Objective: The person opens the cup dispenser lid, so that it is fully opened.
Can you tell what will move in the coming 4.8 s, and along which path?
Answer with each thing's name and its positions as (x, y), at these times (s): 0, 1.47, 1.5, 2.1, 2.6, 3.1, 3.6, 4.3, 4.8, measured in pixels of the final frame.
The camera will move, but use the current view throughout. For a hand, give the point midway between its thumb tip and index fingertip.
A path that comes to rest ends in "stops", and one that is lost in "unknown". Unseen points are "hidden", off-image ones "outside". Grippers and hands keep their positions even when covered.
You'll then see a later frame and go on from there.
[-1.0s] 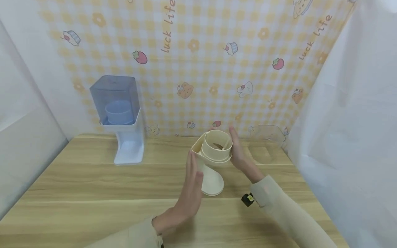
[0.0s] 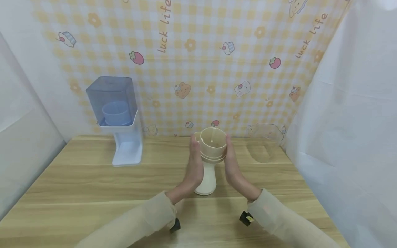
cream cup dispenser base: (209, 160) (233, 135) stops
left hand: (192, 136) (226, 115) (226, 115) (225, 114) (211, 123) (187, 145) (179, 152) (116, 151) (75, 126)
right hand: (223, 134) (244, 114) (244, 115) (244, 115) (258, 119) (264, 137) (242, 143) (195, 129) (167, 117)

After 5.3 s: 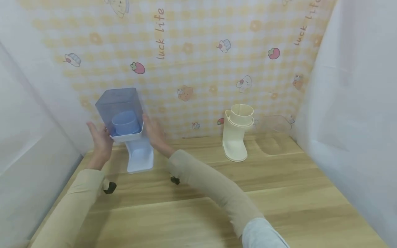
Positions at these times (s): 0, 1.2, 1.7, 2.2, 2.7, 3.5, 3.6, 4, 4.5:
light blue cup dispenser base: (133, 141) (132, 141) (135, 142) (139, 147) (147, 155) (176, 164) (180, 165) (189, 171) (196, 170)
translucent blue dispenser lid: (120, 111) (121, 111) (122, 112) (127, 116) (136, 124) (168, 131) (172, 132) (185, 137) (192, 137)
left hand: (98, 119) (102, 113) (103, 115) (103, 123) (119, 131) (145, 146) (149, 149) (162, 166) (170, 164)
right hand: (146, 115) (137, 111) (140, 112) (146, 115) (157, 121) (184, 125) (187, 126) (197, 130) unknown

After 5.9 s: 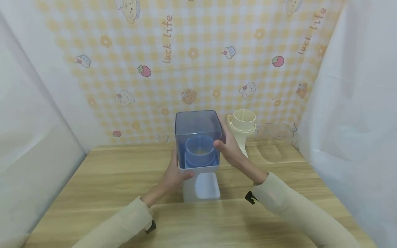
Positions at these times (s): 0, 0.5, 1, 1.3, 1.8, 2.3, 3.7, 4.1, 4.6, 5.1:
left hand: (183, 156) (189, 150) stops
right hand: (213, 125) (207, 123) stops

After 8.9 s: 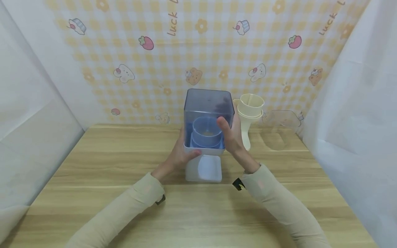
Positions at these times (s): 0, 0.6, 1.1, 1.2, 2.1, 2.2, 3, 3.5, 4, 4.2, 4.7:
translucent blue dispenser lid: (208, 117) (208, 116) (208, 117) (208, 117) (208, 116) (208, 116) (209, 115) (209, 115) (210, 113) (210, 113) (214, 108)

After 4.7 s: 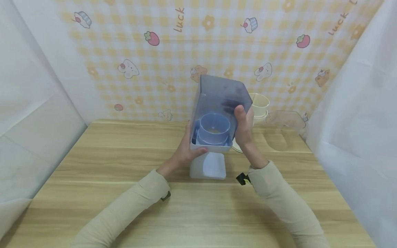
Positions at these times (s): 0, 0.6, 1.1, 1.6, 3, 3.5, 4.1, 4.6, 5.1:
light blue cup dispenser base: (210, 146) (211, 147) (202, 152) (186, 164) stops
translucent blue dispenser lid: (221, 107) (230, 97) (229, 91) (212, 90) (190, 117) (192, 118) stops
left hand: (199, 131) (200, 133) (190, 139) (173, 151) (170, 152) (171, 152) (170, 152) (170, 152) (156, 150)
right hand: (232, 100) (245, 88) (243, 81) (226, 83) (196, 111) (199, 117) (202, 117) (207, 123) (200, 125)

